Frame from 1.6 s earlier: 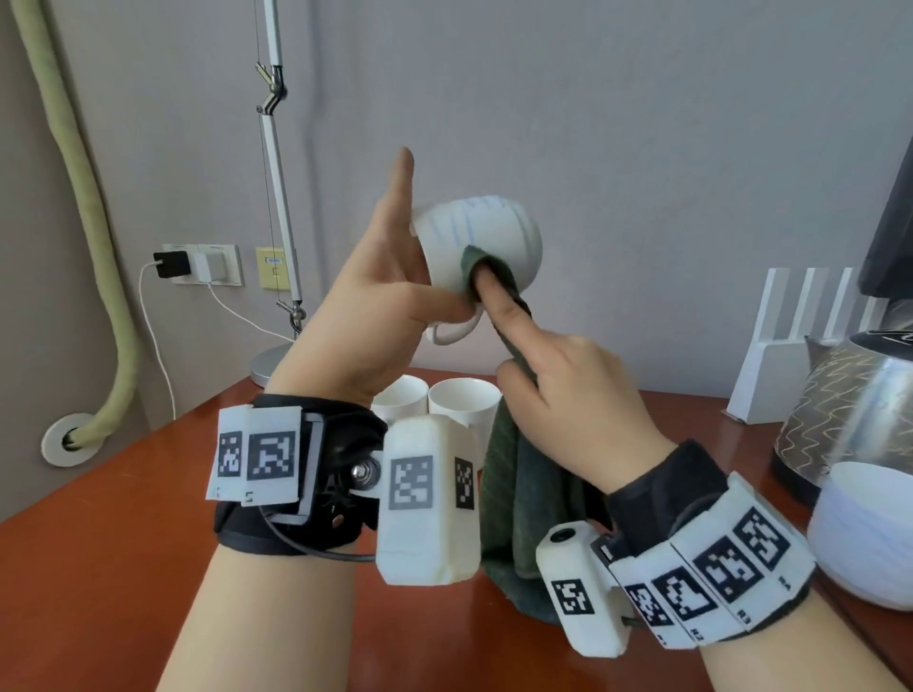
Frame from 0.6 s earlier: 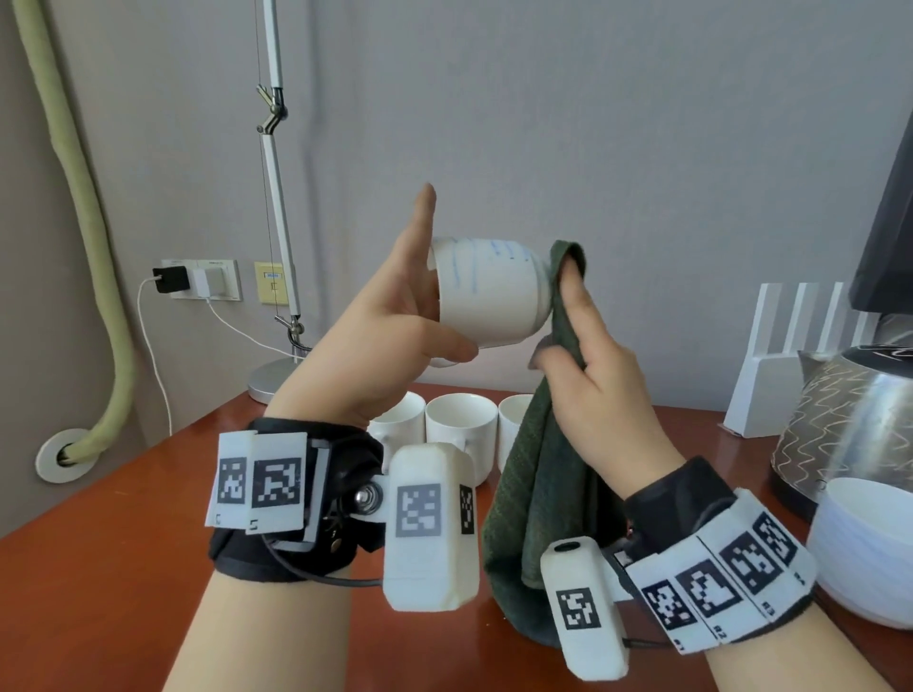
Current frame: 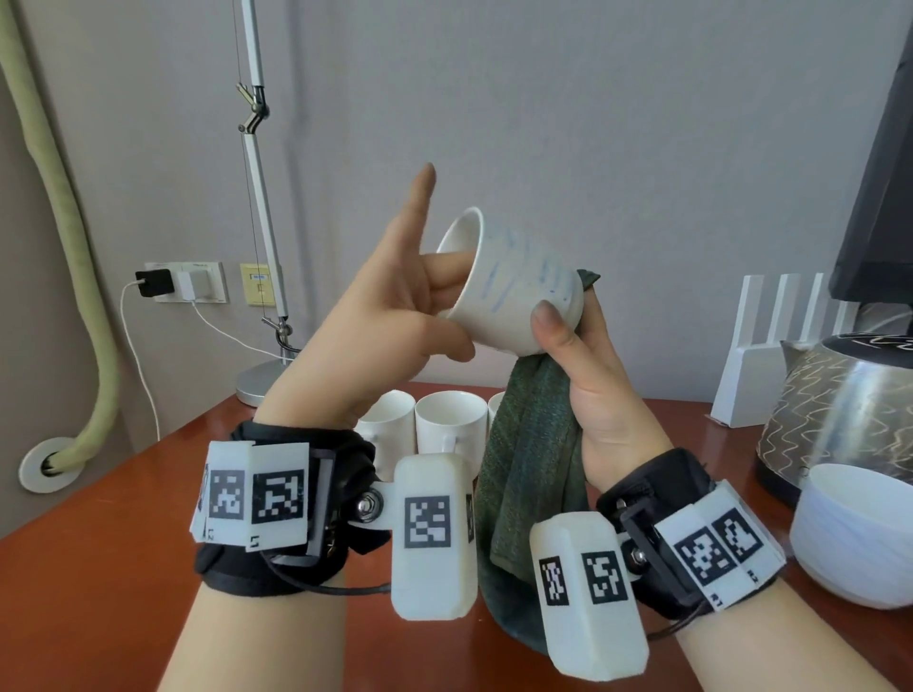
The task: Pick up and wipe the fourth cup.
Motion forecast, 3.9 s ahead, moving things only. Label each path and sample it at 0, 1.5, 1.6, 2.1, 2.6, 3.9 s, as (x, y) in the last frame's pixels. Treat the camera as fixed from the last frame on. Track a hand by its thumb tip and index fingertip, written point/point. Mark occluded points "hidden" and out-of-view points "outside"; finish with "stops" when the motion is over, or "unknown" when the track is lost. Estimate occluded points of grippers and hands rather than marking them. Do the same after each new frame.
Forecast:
white mug with blue marks: (511, 285) (464, 226) (473, 224) (465, 218) (450, 223) (459, 280)
left hand: (469, 360)/(434, 177) (465, 268)/(408, 197) (473, 268)/(414, 194) (458, 267)/(401, 189) (447, 274)/(392, 189) (459, 312)/(442, 251)
right hand: (531, 309)/(532, 271) (527, 333)/(508, 238) (521, 336)/(498, 239) (519, 342)/(486, 241) (524, 344)/(485, 248) (541, 337)/(464, 279)

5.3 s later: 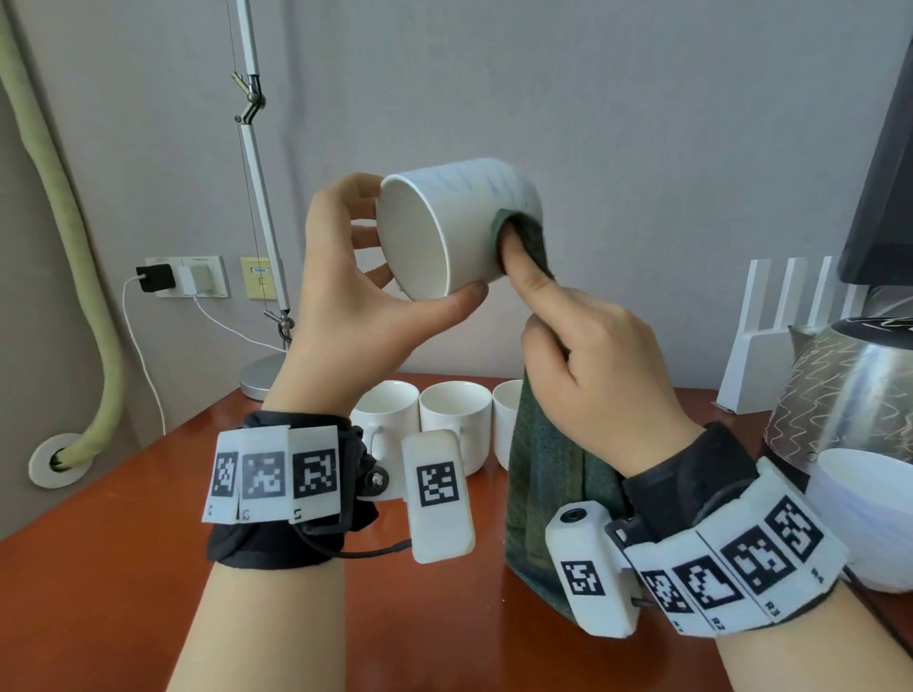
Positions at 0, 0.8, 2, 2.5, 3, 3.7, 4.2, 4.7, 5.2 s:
white mug with blue marks: (459, 225) (461, 233) (535, 245) (552, 234) (535, 230) (476, 205) (464, 235) (486, 257) (498, 275)
dark green cloth: (548, 457) (554, 448) (571, 427) (575, 421) (576, 420) (547, 453) (539, 458) (555, 449) (562, 453)
left hand: (478, 287)/(390, 191) (473, 292)/(396, 205) (509, 332)/(455, 178) (530, 302)/(495, 188) (519, 298)/(463, 161) (485, 267)/(408, 172) (475, 282)/(408, 188) (488, 308)/(434, 199) (497, 345)/(454, 211)
right hand: (544, 315)/(501, 224) (549, 320)/(551, 199) (530, 302)/(582, 207) (557, 292)/(601, 194) (521, 302)/(609, 174) (538, 316)/(525, 206) (530, 331)/(520, 206) (549, 328)/(560, 189) (547, 334)/(549, 199)

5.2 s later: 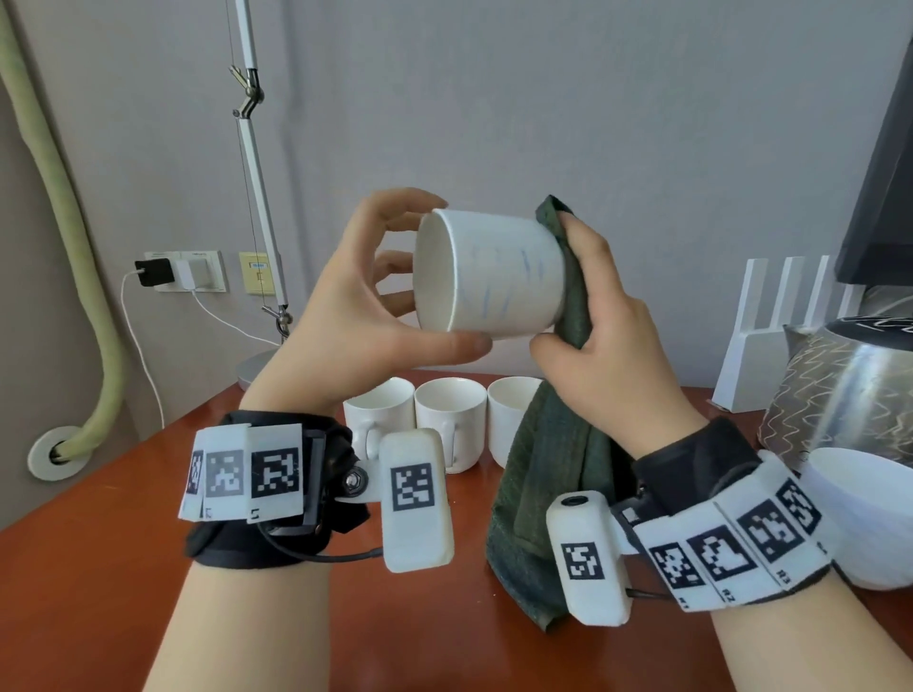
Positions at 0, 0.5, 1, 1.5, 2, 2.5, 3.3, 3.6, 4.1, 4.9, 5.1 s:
white mug with blue marks: (489, 273) (459, 238) (455, 252) (463, 273) (450, 271) (453, 256) (455, 257) (464, 268) (487, 281) (461, 279) (449, 286)
dark green cloth: (552, 449) (532, 456) (529, 460) (530, 464) (526, 470) (525, 471) (524, 476) (528, 475) (546, 453) (527, 473) (524, 472)
left hand: (487, 343)/(445, 209) (473, 291)/(404, 193) (481, 312)/(416, 196) (482, 338)/(442, 211) (461, 337)/(418, 205) (476, 307)/(411, 196) (471, 306)/(412, 206) (483, 327)/(430, 216) (501, 328)/(468, 200) (486, 339)/(454, 210) (475, 316)/(443, 221)
right hand: (539, 332)/(541, 197) (511, 348)/(521, 212) (516, 354)/(522, 201) (521, 361)/(534, 219) (504, 370)/(531, 226) (492, 371)/(547, 225) (499, 377)/(480, 235) (511, 376)/(480, 234) (529, 340)/(537, 203) (519, 355)/(471, 223) (520, 350)/(455, 247)

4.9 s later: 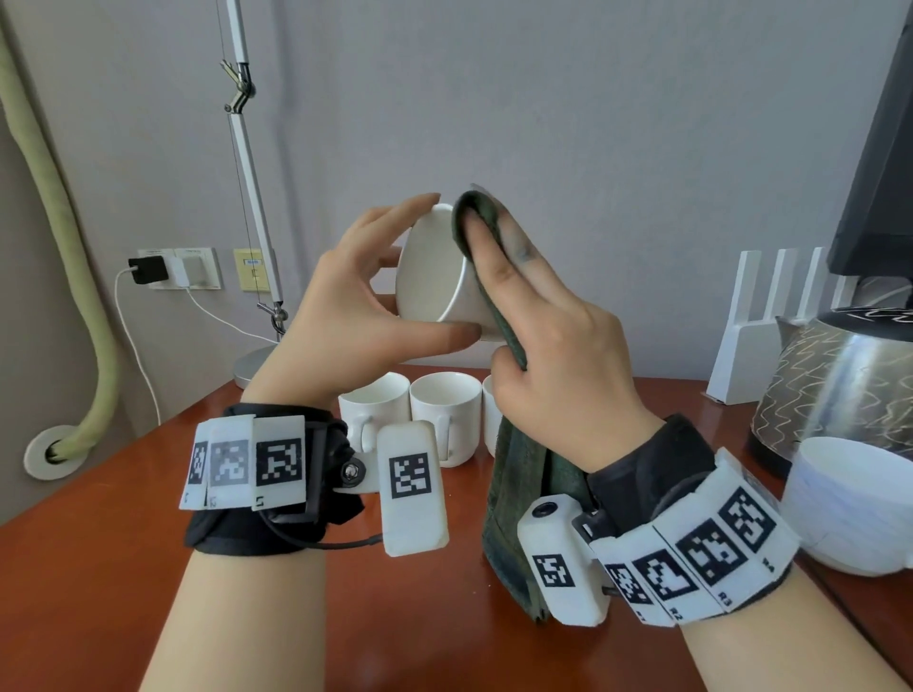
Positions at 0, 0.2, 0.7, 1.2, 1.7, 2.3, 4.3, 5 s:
white mug with blue marks: (452, 271) (441, 278) (453, 291) (451, 274) (431, 292) (431, 313) (424, 289) (553, 292)
dark green cloth: (519, 464) (515, 463) (520, 460) (522, 455) (537, 443) (504, 338) (556, 494) (556, 494)
left hand: (478, 331)/(445, 203) (466, 308)/(435, 214) (478, 323)/(450, 227) (464, 284)/(428, 208) (421, 244)/(407, 216) (435, 227)/(427, 233) (348, 204)/(451, 226) (472, 280)/(467, 285)
right hand: (511, 347)/(462, 215) (512, 342)/(445, 239) (524, 345)/(489, 210) (522, 339)/(468, 218) (565, 286)/(553, 206) (530, 253)/(550, 199) (549, 309)/(564, 282) (597, 269)/(550, 286)

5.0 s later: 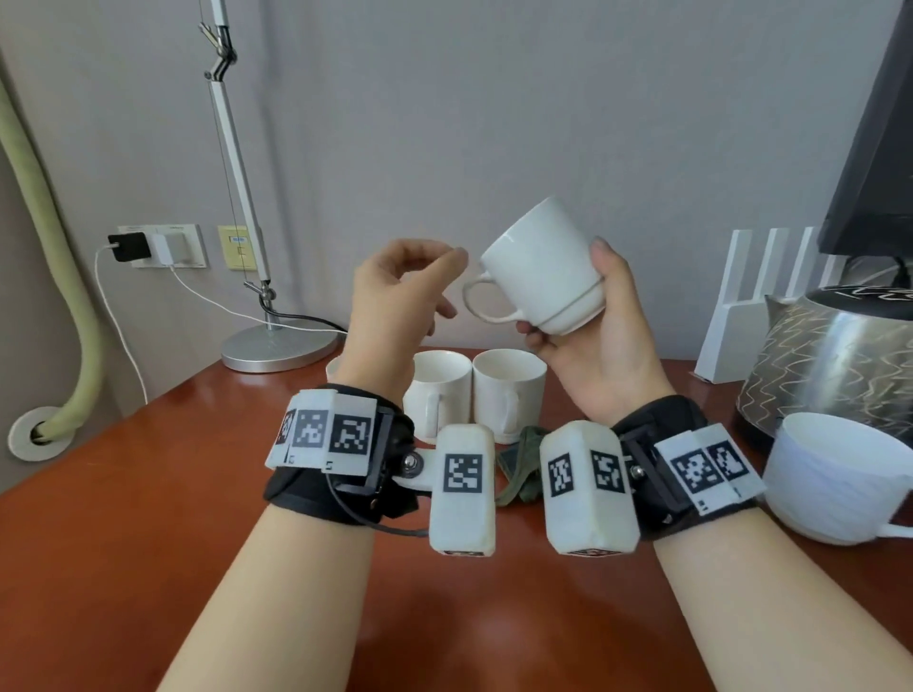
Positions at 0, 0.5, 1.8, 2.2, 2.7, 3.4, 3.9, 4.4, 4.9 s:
white mug with blue marks: (544, 267) (571, 278) (619, 383) (602, 399) (587, 400) (583, 393) (578, 400) stops
dark green cloth: (522, 462) (522, 462) outside (842, 675) (831, 663) outside hidden hidden hidden
left hand: (462, 254)/(456, 259) (514, 260)/(527, 296) (626, 389)/(652, 411) (610, 410)/(635, 425) (598, 396)/(609, 406) (618, 395)/(577, 411) (843, 389)/(831, 373) outside unknown
right hand: (589, 243)/(541, 262) (612, 260)/(544, 288) (727, 484)/(747, 520) (709, 491)/(713, 522) (708, 489)/(718, 526) (740, 463)/(764, 524) (888, 330)/(831, 376) unknown

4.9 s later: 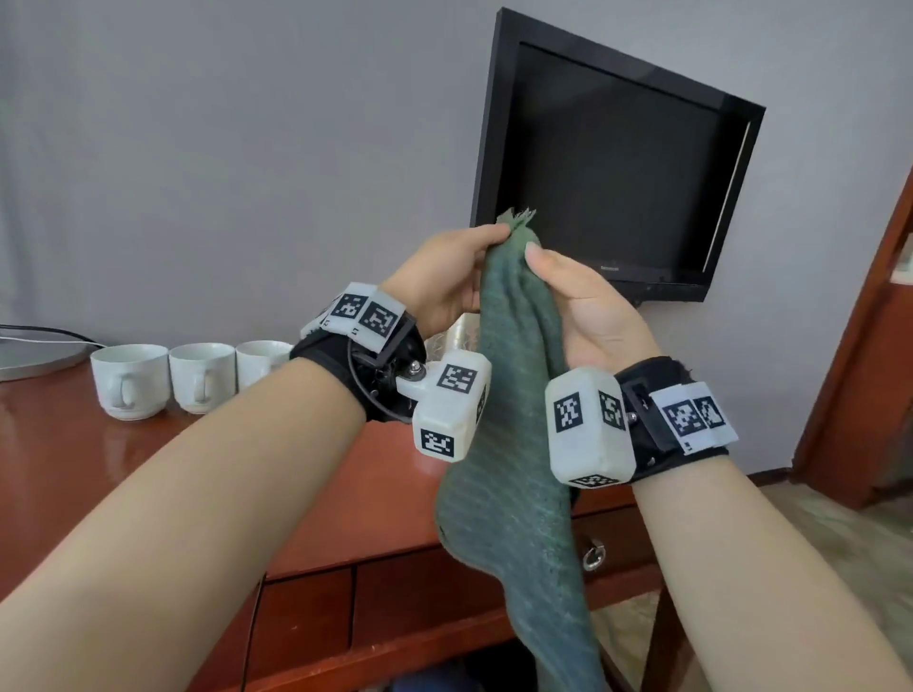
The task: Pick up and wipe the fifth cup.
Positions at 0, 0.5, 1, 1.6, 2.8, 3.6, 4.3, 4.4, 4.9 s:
white mug with blue marks: (453, 385) (453, 385) (453, 385) (469, 398) (323, 321) (223, 248) (215, 232) (222, 230) (240, 238)
dark green cloth: (516, 435) (528, 414) (524, 492) (520, 506) (422, 448) (291, 353) (299, 363) stops
left hand: (507, 233)/(522, 256) (549, 311)/(557, 342) (444, 369)/(437, 369) (493, 392)/(464, 390) (324, 338)/(320, 312) (192, 234)/(210, 239) (212, 221)/(199, 221) (225, 227)/(203, 220) (225, 227)/(224, 232)
right hand: (519, 254)/(489, 264) (544, 304)/(536, 273) (512, 389)/(539, 358) (506, 398)/(501, 383) (365, 343)/(385, 291) (268, 284)/(255, 223) (281, 293)/(257, 240) (273, 293)/(250, 240) (283, 299)/(252, 249)

